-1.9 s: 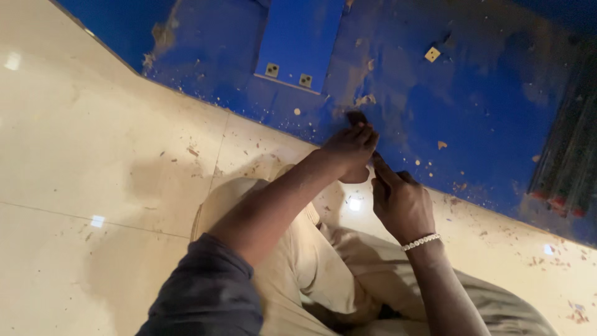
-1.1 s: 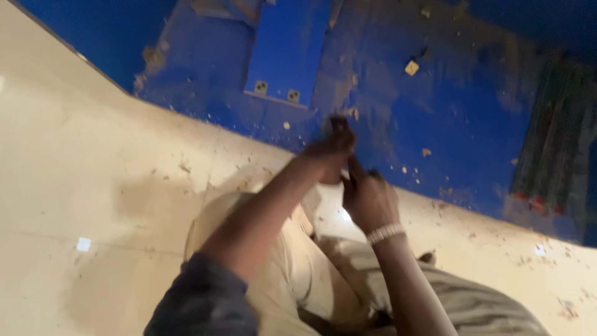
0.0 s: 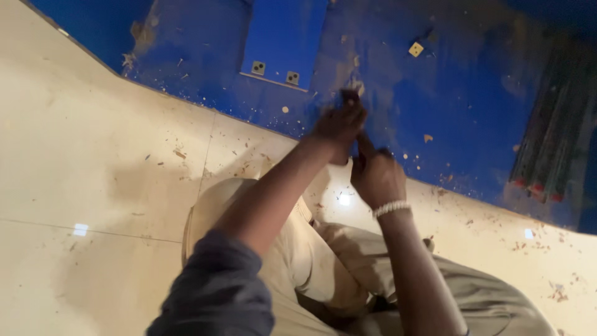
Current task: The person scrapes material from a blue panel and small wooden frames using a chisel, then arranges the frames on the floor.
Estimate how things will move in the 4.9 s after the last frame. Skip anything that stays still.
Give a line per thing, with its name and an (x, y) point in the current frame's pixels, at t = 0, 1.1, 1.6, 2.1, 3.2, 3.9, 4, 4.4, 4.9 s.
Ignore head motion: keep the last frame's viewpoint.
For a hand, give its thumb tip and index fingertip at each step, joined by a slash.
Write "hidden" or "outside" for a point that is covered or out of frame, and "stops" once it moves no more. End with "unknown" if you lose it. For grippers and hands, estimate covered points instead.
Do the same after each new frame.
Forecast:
wide chisel with dark handle: (360, 133) (361, 142) (359, 135) (365, 140) (366, 150) (365, 128) (367, 122) (370, 125) (375, 117)
left hand: (344, 154)/(363, 109) (340, 161)/(362, 120) (339, 156)/(362, 111) (341, 154)/(366, 114) (343, 166)/(365, 126) (343, 157)/(366, 110) (351, 146)/(369, 102) (345, 158)/(371, 109) (354, 151)/(378, 99)
right hand: (360, 158)/(359, 132) (362, 171)/(358, 139) (358, 161)/(358, 131) (363, 168)/(365, 137) (370, 190)/(368, 147) (368, 146)/(364, 129) (368, 137)/(365, 122) (373, 143)/(369, 123) (375, 136)/(374, 112)

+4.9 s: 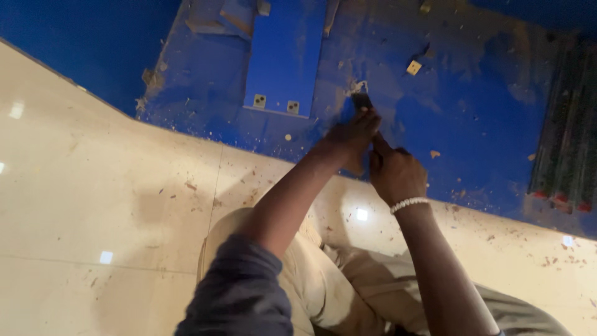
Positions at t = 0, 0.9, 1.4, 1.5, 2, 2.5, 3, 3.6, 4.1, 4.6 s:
wide chisel with dark handle: (375, 134) (370, 145) (366, 147) (366, 125) (376, 129) (387, 139) (391, 138) (380, 131) (380, 83) (407, 152)
left hand: (357, 168)/(377, 116) (353, 178)/(369, 128) (346, 173)/(365, 127) (358, 154)/(370, 102) (358, 164)/(376, 116) (370, 170)/(389, 124) (367, 169)/(393, 122) (353, 167)/(378, 118) (359, 96)/(365, 61) (366, 108)/(357, 112)
right hand: (375, 154)/(372, 130) (369, 169)/(368, 143) (366, 167)/(365, 143) (364, 147)/(364, 123) (375, 151)/(374, 132) (387, 163)/(387, 132) (393, 161)/(390, 134) (385, 159)/(379, 124) (392, 106)/(391, 83) (432, 191)/(439, 159)

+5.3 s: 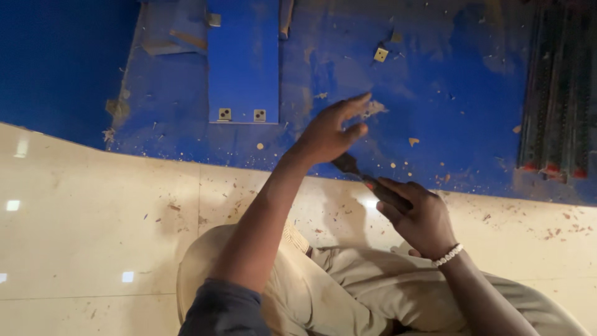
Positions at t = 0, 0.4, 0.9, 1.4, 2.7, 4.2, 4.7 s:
wide chisel with dark handle: (364, 178) (359, 178) (369, 161) (460, 132) (365, 165) (343, 169) (337, 162)
left hand: (364, 128)/(367, 100) (330, 102)/(323, 73) (315, 82)/(321, 100) (343, 105)/(326, 77) (366, 183)/(372, 146) (365, 202)/(367, 189) (360, 193)/(356, 180)
right hand: (381, 207)/(384, 178) (379, 209)/(384, 177) (384, 205)/(395, 168) (427, 188)/(431, 176) (381, 188)/(386, 177) (355, 196)/(360, 191) (350, 192)/(353, 185)

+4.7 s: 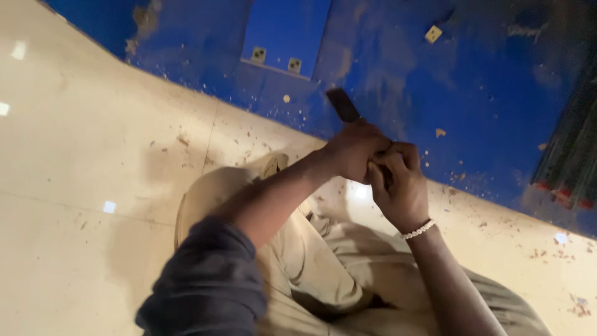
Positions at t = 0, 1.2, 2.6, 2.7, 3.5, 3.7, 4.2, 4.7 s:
wide chisel with dark handle: (364, 136) (377, 152) (377, 151) (380, 150) (383, 127) (375, 113) (356, 134) (328, 132)
left hand: (377, 173)/(376, 159) (377, 201)/(386, 136) (378, 169)/(387, 126) (378, 168)/(387, 126) (386, 121)/(365, 142) (373, 132)/(369, 122) (342, 157)/(338, 141) (321, 149)/(320, 129)
right hand: (372, 168)/(378, 162) (385, 190)/(398, 160) (378, 188)/(384, 150) (377, 191)/(385, 149) (357, 180)/(367, 146) (353, 172)/(355, 145) (344, 155)/(364, 122) (314, 167)/(348, 126)

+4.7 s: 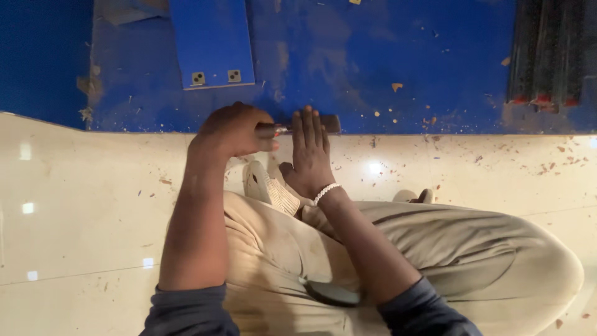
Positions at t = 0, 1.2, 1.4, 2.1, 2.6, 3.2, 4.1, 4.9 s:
wide chisel with dark handle: (285, 129) (309, 125) (364, 127) (364, 129) (366, 130) (360, 122) (360, 127) (363, 130)
left hand: (280, 148)/(274, 129) (301, 145)/(301, 126) (356, 141)/(349, 132) (359, 146)/(352, 143) (364, 145)/(358, 134) (355, 135)/(351, 129) (357, 137)/(357, 123) (372, 137)/(363, 128)
right hand: (287, 165)/(302, 116) (301, 158)/(329, 108) (355, 146)/(381, 103) (341, 135)/(384, 103) (361, 138)/(382, 108) (351, 135)/(371, 106) (350, 144)/(377, 111) (358, 135)/(379, 106)

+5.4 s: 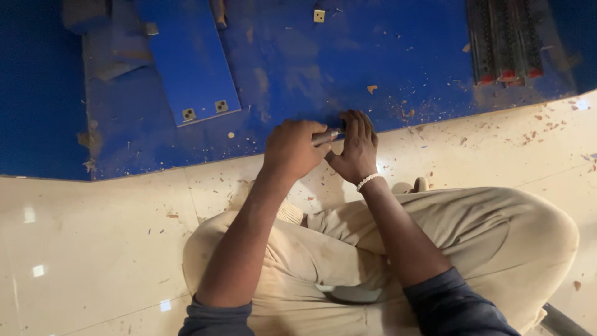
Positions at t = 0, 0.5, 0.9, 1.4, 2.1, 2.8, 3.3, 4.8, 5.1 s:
wide chisel with dark handle: (332, 135) (327, 135) (330, 136) (329, 137) (331, 138) (330, 135) (330, 138) (338, 129) (359, 130)
left hand: (330, 145)/(324, 133) (325, 145)/(319, 128) (329, 146)/(325, 132) (331, 147)/(327, 134) (331, 152)/(326, 135) (333, 148)/(328, 130) (331, 152)/(327, 134) (337, 141)/(330, 123) (350, 143)/(352, 124)
right hand: (327, 147)/(345, 113) (324, 148)/(342, 114) (328, 146)/(342, 114) (326, 147)/(340, 115) (325, 140)/(338, 113) (324, 139)/(336, 112) (324, 139)/(337, 113) (348, 128)/(353, 106) (367, 121)/(383, 99)

